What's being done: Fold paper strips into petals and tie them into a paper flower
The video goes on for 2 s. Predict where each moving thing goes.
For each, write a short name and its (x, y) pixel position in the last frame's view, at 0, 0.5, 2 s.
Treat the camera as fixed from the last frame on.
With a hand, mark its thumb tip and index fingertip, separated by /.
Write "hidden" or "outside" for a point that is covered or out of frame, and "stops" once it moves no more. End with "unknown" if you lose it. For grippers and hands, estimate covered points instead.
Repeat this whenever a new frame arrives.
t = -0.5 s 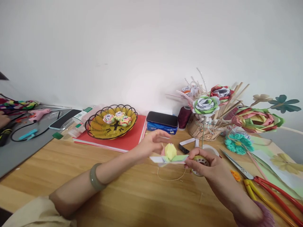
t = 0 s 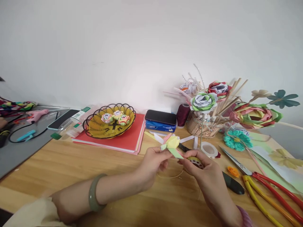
pastel folded paper flower: (171, 144) (170, 144) (175, 152)
small flat spool of yellow thread: (195, 164) (190, 174) (188, 173)
left hand: (177, 153)/(179, 155) (170, 151)/(173, 157) (173, 159)/(177, 165)
right hand: (179, 156)/(183, 158) (176, 159)/(179, 172) (173, 161)/(183, 171)

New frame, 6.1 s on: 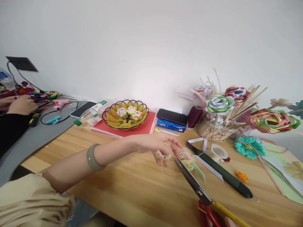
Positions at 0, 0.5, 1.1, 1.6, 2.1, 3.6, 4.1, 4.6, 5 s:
pastel folded paper flower: (188, 161) (180, 154) (190, 155) (181, 154) (184, 155) (183, 145) (182, 147) (182, 150) (182, 159)
small flat spool of yellow thread: (163, 154) (156, 153) hidden hidden hidden hidden hidden hidden hidden
left hand: (169, 157)/(184, 151) (169, 148)/(169, 144) (186, 150)/(187, 151) (182, 143)/(185, 150) (186, 142)/(190, 139) (179, 149)/(183, 148) (178, 151)/(180, 148) (177, 155)/(182, 151) (181, 159)/(181, 162)

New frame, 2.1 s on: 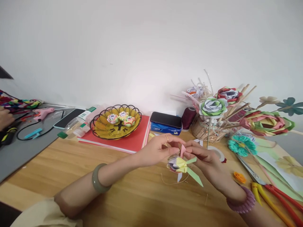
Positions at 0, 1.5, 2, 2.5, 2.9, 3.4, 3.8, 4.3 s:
pastel folded paper flower: (180, 165) (178, 153) (177, 155) (178, 159) (179, 169) (176, 168) (176, 167) (178, 168)
left hand: (181, 150)/(185, 146) (175, 158)/(179, 158) (173, 161)/(176, 157) (173, 165)/(178, 160) (177, 169)/(177, 172) (180, 167)/(173, 162) (180, 167)/(173, 163) (178, 160)/(178, 159)
right hand: (185, 153)/(181, 160) (184, 167)/(179, 160) (184, 169)/(179, 162) (184, 169)/(179, 165) (185, 173)/(181, 174) (188, 169)/(183, 166) (186, 169)/(180, 166) (181, 159)/(182, 165)

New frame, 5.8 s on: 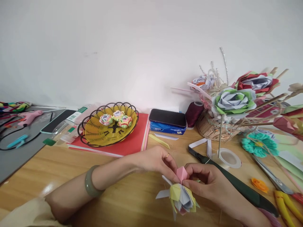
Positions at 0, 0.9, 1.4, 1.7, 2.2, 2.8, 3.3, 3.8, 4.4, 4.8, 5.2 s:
pastel folded paper flower: (180, 192) (175, 187) (173, 187) (175, 188) (175, 188) (174, 189) (173, 182) (180, 176) (182, 160) (182, 160) (184, 160)
left hand: (179, 185)/(179, 178) (176, 179)/(173, 173) (173, 179)/(171, 174) (175, 178)/(174, 174) (175, 181)/(176, 179) (180, 178)/(171, 176) (170, 171)/(169, 172) (179, 164)/(175, 162) (175, 160)/(179, 164) stops
right hand: (178, 180)/(181, 186) (176, 178)/(177, 184) (174, 177)/(177, 187) (175, 175)/(179, 188) (175, 179)/(174, 188) (175, 177)/(180, 191) (181, 175)/(173, 175) (191, 171)/(184, 163) (187, 162)/(187, 170) (191, 160)/(190, 169) (191, 158)/(190, 167)

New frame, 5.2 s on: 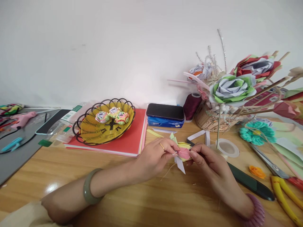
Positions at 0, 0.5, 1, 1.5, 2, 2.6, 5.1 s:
pastel folded paper flower: (183, 153) (182, 152) (174, 163) (171, 162) (180, 155) (183, 159) (180, 154)
left hand: (174, 154)/(176, 156) (173, 150)/(172, 151) (175, 145)/(175, 142) (177, 146)/(175, 144) (177, 153)/(179, 145) (174, 163)/(185, 155) (178, 163)/(188, 173)
right hand: (190, 150)/(189, 159) (196, 149)/(196, 162) (196, 172)/(184, 147) (185, 156)/(183, 160) (196, 151)/(194, 150) (203, 155)/(199, 156) (199, 176)/(197, 181)

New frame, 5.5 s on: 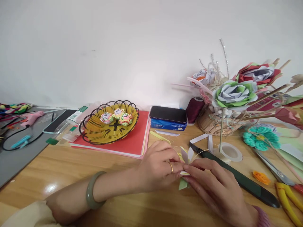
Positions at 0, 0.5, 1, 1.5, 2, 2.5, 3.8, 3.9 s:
pastel folded paper flower: (186, 165) (180, 165) (183, 169) (184, 164) (187, 167) (188, 166) (180, 175) (181, 176)
left hand: (186, 168)/(186, 170) (176, 145)/(179, 143) (182, 156)/(182, 154) (180, 155)/(182, 152) (181, 166)/(188, 160) (182, 167)/(188, 164) (183, 166)/(177, 162) (184, 165)/(177, 162)
right hand: (193, 174)/(185, 168) (196, 161)/(194, 162) (197, 158)/(196, 159) (202, 153)/(196, 147) (193, 168)/(185, 159) (196, 169)/(188, 164) (183, 167)/(182, 175) (183, 166)/(182, 174)

